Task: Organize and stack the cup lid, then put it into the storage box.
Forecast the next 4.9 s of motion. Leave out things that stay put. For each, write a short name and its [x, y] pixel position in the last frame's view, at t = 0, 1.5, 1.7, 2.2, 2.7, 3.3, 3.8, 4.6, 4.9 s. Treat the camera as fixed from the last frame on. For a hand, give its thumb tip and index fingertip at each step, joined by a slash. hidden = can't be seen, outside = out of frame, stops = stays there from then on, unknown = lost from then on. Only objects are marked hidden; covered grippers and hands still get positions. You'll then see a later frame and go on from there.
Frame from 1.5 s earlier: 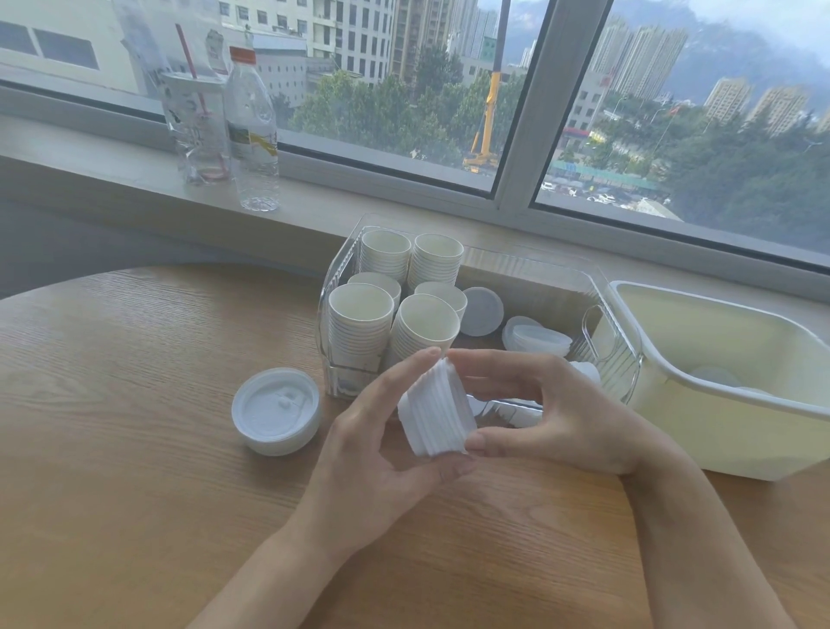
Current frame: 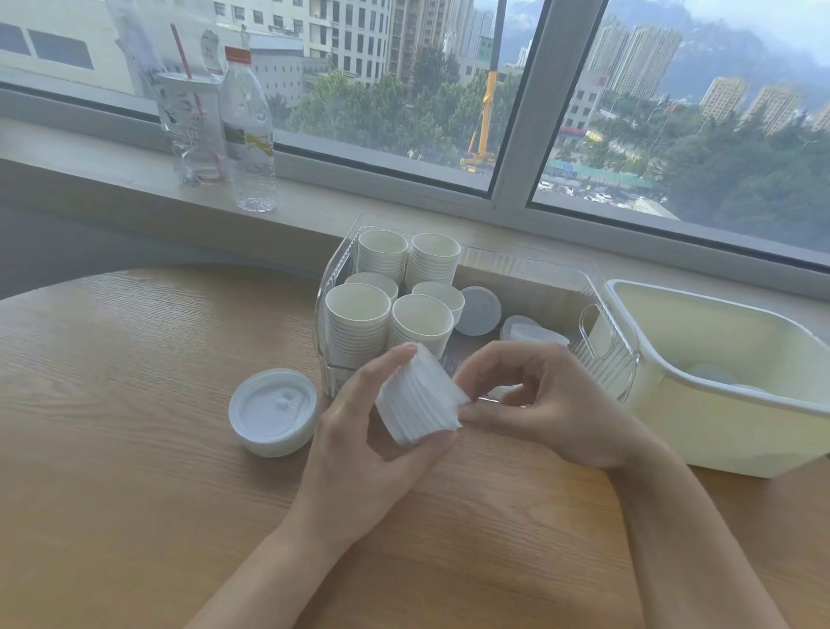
stack of wide white cup lids: [274, 412] [274, 412] [276, 409] [188, 399] [168, 405] stops
stack of white cup lids: [420, 396] [357, 467] [341, 451] [230, 425] [253, 430] stops
left hand: [450, 435]/[413, 349] [321, 457]/[299, 368] [290, 435]/[298, 391] [197, 427]/[217, 379] [329, 426]/[339, 369] [443, 436]/[451, 404] [414, 423]/[425, 396] stops
right hand: [463, 413]/[462, 395] [333, 484]/[391, 397] [322, 471]/[381, 393] [224, 441]/[295, 369] [422, 430]/[437, 390] [511, 406]/[514, 376] [457, 391]/[465, 335] [492, 394]/[487, 359] [490, 382]/[501, 365]

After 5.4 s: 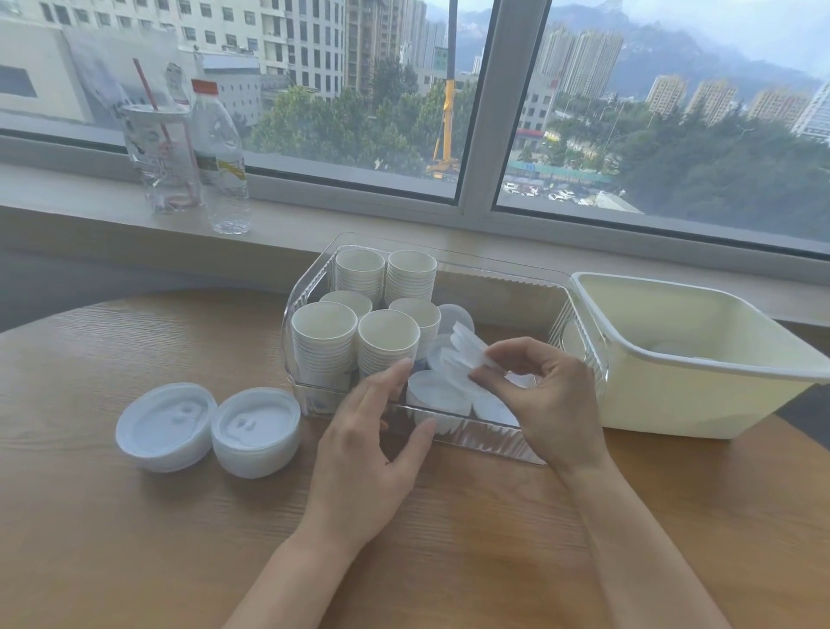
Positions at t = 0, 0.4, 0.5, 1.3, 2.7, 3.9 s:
stack of white cup lids: [469, 353] [430, 364] [423, 375] [406, 397] [419, 400] [423, 405]
left hand: [431, 421]/[412, 362] [446, 423]/[407, 346] [448, 424]/[404, 341] [433, 427]/[386, 352] [451, 433]/[407, 354] [456, 438]/[410, 357]
right hand: [472, 371]/[482, 359] [447, 400]/[452, 388] [444, 406]/[443, 395] [466, 412]/[455, 390] [446, 414]/[433, 409] [462, 430]/[450, 364]

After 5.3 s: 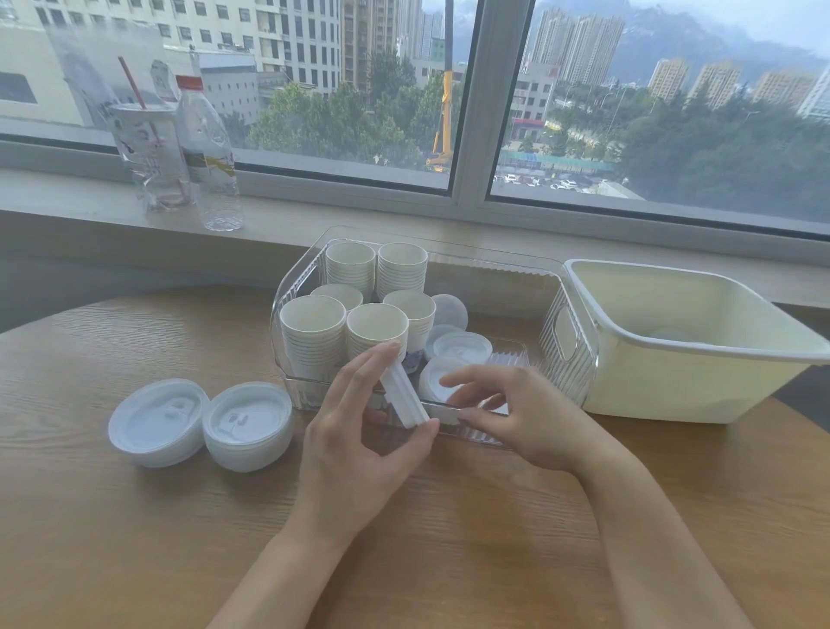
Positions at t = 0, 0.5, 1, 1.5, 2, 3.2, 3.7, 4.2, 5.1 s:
stack of white cup lids: [403, 394] [408, 395] [409, 393] [426, 392] [425, 401] [405, 390] [411, 393] [426, 392] [406, 390]
left hand: [431, 424]/[396, 345] [435, 422]/[396, 345] [438, 423]/[400, 349] [449, 436]/[418, 350] [456, 441]/[432, 358] [435, 421]/[395, 345] [439, 425]/[409, 351] [456, 436]/[419, 345] [433, 418]/[399, 348]
right hand: [460, 410]/[442, 383] [454, 384]/[454, 374] [434, 418]/[424, 406] [454, 426]/[443, 338] [437, 428]/[425, 355] [456, 395]/[444, 375] [439, 412]/[430, 343] [452, 432]/[438, 344] [440, 422]/[435, 369]

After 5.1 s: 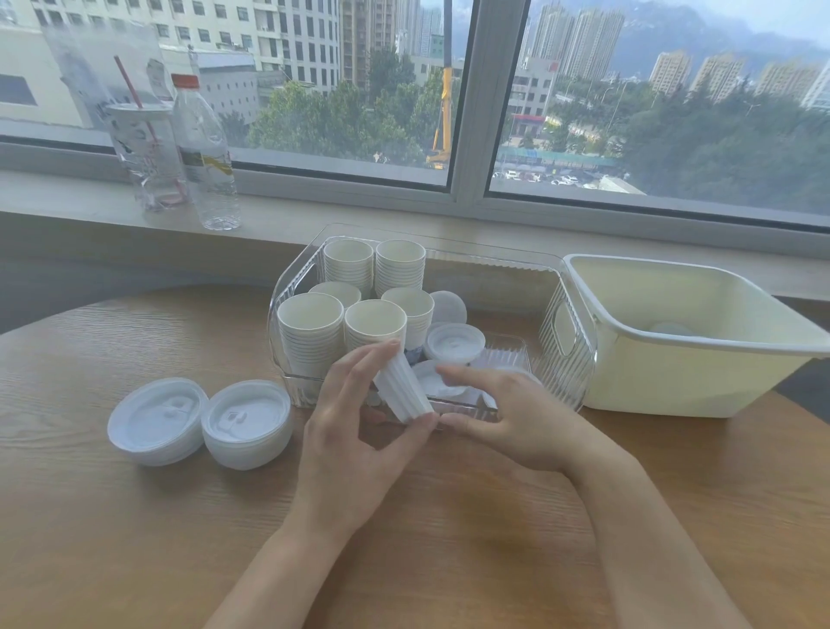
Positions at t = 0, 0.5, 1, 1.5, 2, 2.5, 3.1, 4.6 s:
stack of white cup lids: [403, 386] [403, 387] [403, 377] [421, 392] [433, 400] [410, 390] [405, 387] [417, 396]
left hand: [431, 414]/[396, 345] [430, 416]/[397, 344] [431, 414]/[386, 334] [451, 433]/[419, 349] [462, 450]/[426, 346] [439, 422]/[403, 345] [431, 418]/[393, 341] [445, 428]/[414, 348]
right hand: [438, 418]/[434, 365] [471, 387]/[452, 364] [437, 397]/[431, 386] [438, 424]/[429, 343] [457, 435]/[437, 356] [435, 422]/[434, 370] [479, 368]/[471, 359] [451, 383]/[449, 332]

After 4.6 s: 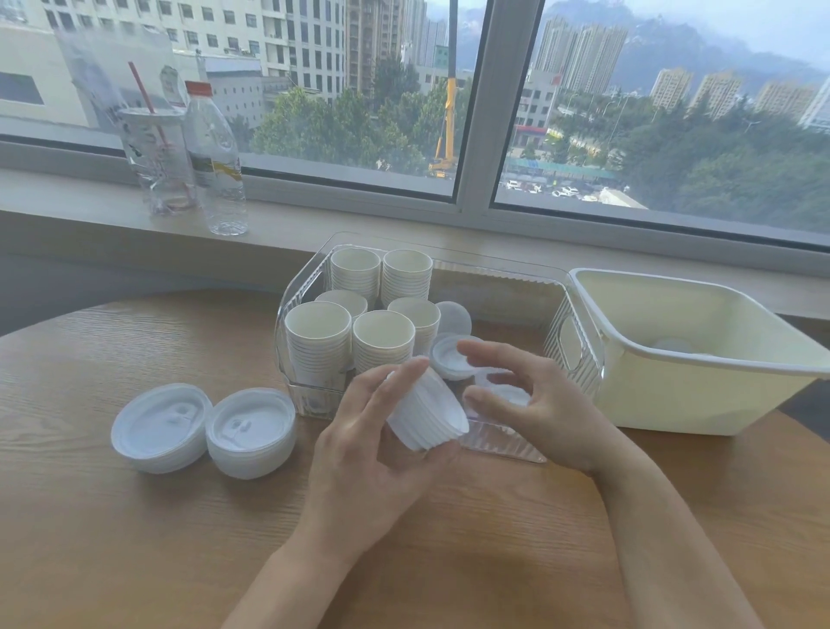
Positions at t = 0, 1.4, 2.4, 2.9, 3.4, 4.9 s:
stack of white cup lids: [425, 409] [417, 402] [401, 391] [394, 389] [414, 396] [411, 389]
left hand: [453, 442]/[423, 360] [445, 444]/[401, 360] [428, 418]/[387, 343] [421, 416]/[377, 339] [439, 434]/[397, 347] [437, 424]/[405, 347]
right hand: [459, 396]/[456, 345] [466, 420]/[467, 419] [437, 435]/[444, 375] [459, 429]/[449, 405] [478, 385]/[479, 377] [450, 442]/[452, 351]

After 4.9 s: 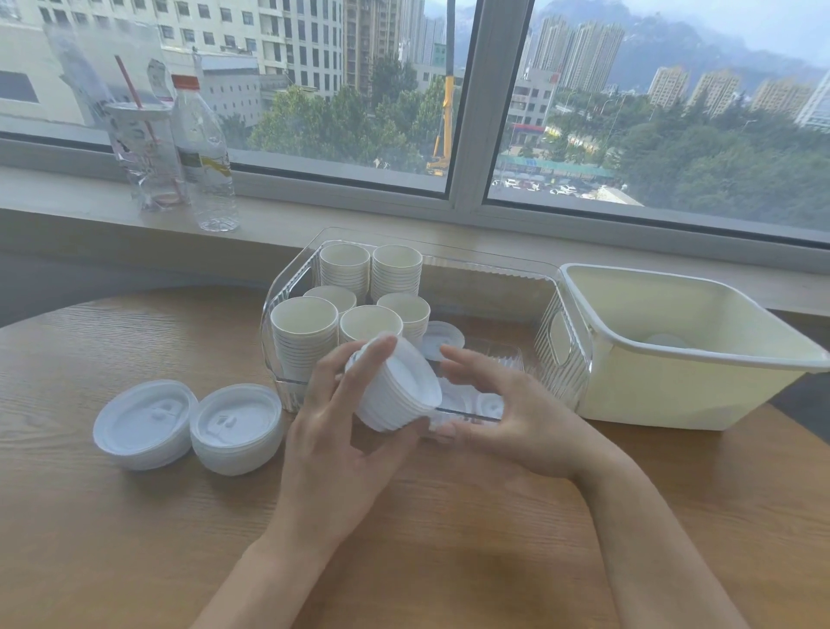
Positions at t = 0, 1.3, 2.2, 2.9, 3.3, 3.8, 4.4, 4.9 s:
stack of white cup lids: [396, 384] [406, 387] [417, 404] [373, 379] [385, 385] [423, 409] [425, 412] [445, 431]
translucent white cup lid: [441, 340] [441, 340] [441, 340] [457, 356] [451, 326] [456, 370] hidden hidden
left hand: [422, 419]/[389, 341] [428, 430]/[393, 343] [444, 447]/[422, 364] [402, 404]/[365, 334] [415, 411]/[376, 341] [445, 451]/[422, 367] [453, 454]/[430, 373] [473, 485]/[452, 386]
right hand: [435, 437]/[439, 346] [443, 413]/[432, 405] [447, 430]/[442, 339] [455, 384]/[446, 356] [465, 347]/[467, 345] [479, 414]/[478, 412] [469, 434]/[461, 422] [471, 469]/[474, 410]

